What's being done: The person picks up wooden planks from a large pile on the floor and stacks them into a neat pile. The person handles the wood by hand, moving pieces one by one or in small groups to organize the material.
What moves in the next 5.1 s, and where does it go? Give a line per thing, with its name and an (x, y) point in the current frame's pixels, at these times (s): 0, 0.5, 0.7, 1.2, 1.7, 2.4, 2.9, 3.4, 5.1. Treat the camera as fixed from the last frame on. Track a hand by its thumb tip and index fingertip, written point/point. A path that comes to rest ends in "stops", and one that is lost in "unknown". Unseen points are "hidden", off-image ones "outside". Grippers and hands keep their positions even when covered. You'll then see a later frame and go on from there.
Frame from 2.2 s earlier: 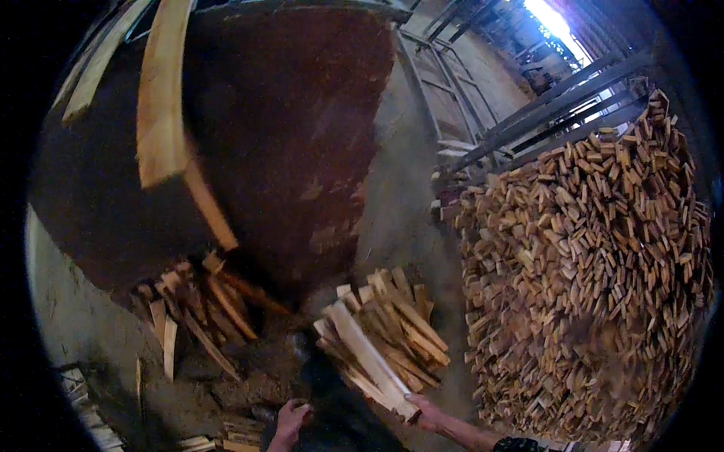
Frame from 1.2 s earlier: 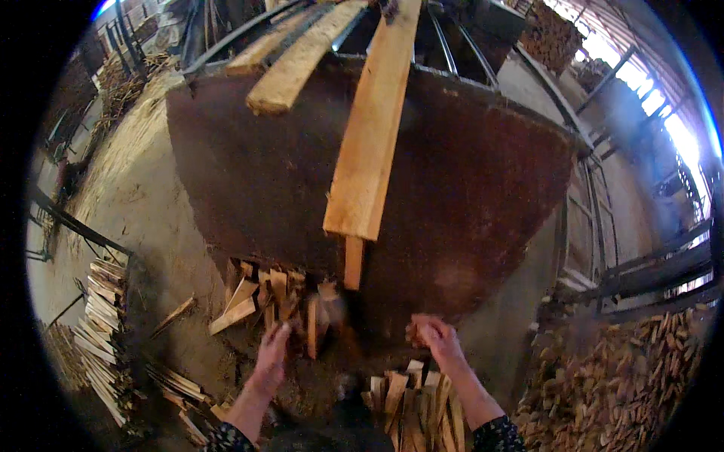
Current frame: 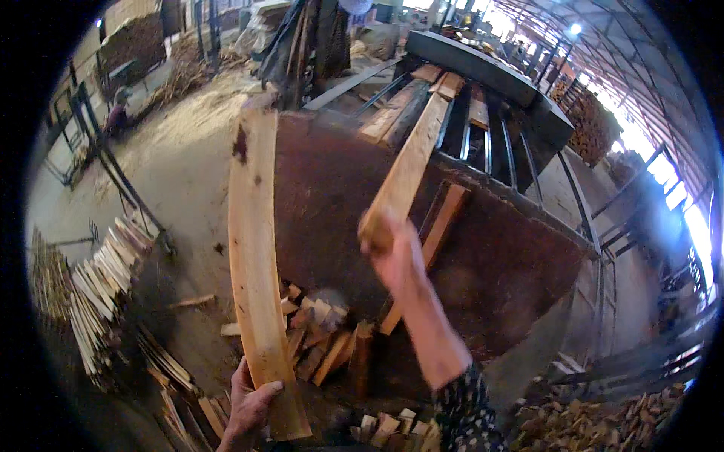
wide light plank with a dark knot: (255, 271) (184, 385) (164, 399) (213, 396) (428, 448) (384, 417) stops
narrow speckled golden plank: (407, 164) (301, 409) (256, 425) (235, 431) stops
orange-brown wooden slat: (361, 359) (361, 359) (361, 359) (361, 359) (361, 359) (374, 375) (296, 451) (257, 435) (257, 435)
long plank with a dark bark edge: (428, 254) (428, 254) (428, 254) (428, 254) (428, 254) (428, 254) (428, 254) (428, 254) (260, 425)
left hand: (288, 382)/(278, 346) (213, 434)/(210, 416) (184, 442)/(181, 432) outside/(224, 443) (324, 403)/(323, 394) (374, 376)/(366, 364) outside/(293, 440) outside (261, 419)/(271, 421)
right hand: (399, 218)/(391, 216) outside outside (224, 409)/(225, 408) outside (377, 387)/(380, 375) (424, 392)/(430, 381) (458, 283)/(467, 283) (366, 419)/(368, 411)

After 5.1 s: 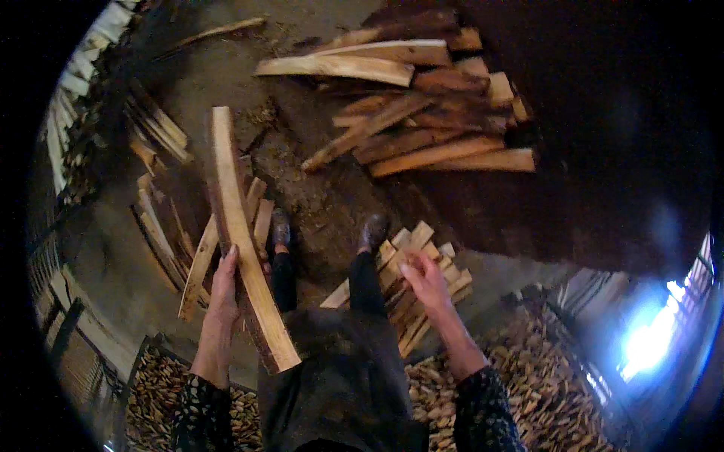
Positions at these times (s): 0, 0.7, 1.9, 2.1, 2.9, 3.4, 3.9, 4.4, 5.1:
long plank with a dark bark edge: (241, 243) (250, 265) stops
thin orange plank with a dark back: (436, 157) (436, 157) (376, 251) (354, 272) (212, 232) (267, 204) stops
tan tapered wooden slat: (481, 162) (481, 162) (409, 179) (395, 203) (170, 100) stops
broad bark slab with a white edge: (385, 51) (385, 51) (385, 51) (385, 51) (385, 51) (385, 51) (342, 60) (289, 140) (176, 245)
left hand: (247, 251)/(260, 249) (367, 268)/(365, 254) (385, 249)/(393, 254) (358, 277)/(364, 278) (210, 289)/(194, 281) (269, 240)/(265, 230) (375, 173)/(370, 166) (335, 174)/(339, 163) (207, 293)/(200, 282)
right hand: (395, 270)/(396, 255) (437, 291)/(452, 278) (454, 188)/(461, 173) (427, 248)/(434, 239) (296, 167)/(299, 153) (395, 79)/(377, 58) (424, 88)/(416, 68) (369, 206)/(364, 196) (445, 103)/(428, 86)

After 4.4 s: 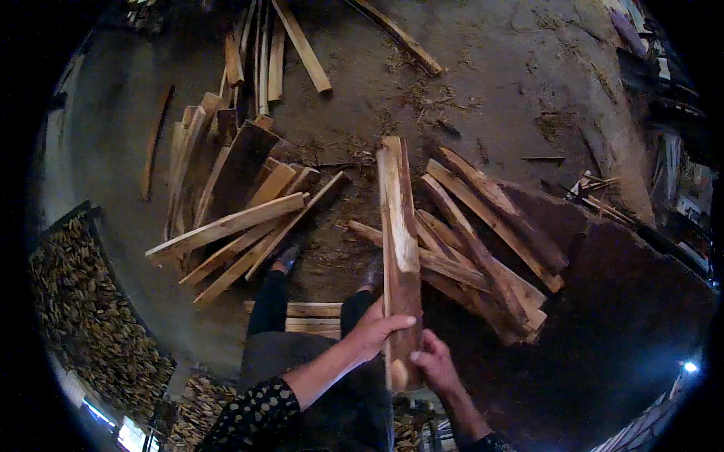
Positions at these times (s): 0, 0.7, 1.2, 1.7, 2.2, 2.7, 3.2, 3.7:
long pale plank with a bark back: (469, 237) (469, 237) (461, 238) (347, 290) (308, 257) (343, 273) (330, 270) (248, 131)
broad bark slab with a white edge: (399, 262) (194, 203) (196, 189) (196, 189) (196, 189) (196, 189) (196, 189) hidden
narrow pointed brown slat: (432, 260) (432, 260) (432, 260) (432, 260) (411, 261) (383, 270) (345, 257) (264, 131)
left hand: (408, 315)/(408, 294) (199, 281)/(194, 259) (309, 297)/(306, 283) (374, 320)/(366, 301) (331, 288)/(331, 284) (352, 294)/(358, 286) (348, 302)/(357, 293) (269, 153)/(263, 143)
right hand: (412, 353)/(408, 334) (495, 290)/(497, 270) (507, 285)/(508, 267) (403, 348)/(408, 322) (461, 302)/(466, 285) (372, 355)/(381, 330) (334, 367)/(354, 328) (456, 321)/(473, 300)

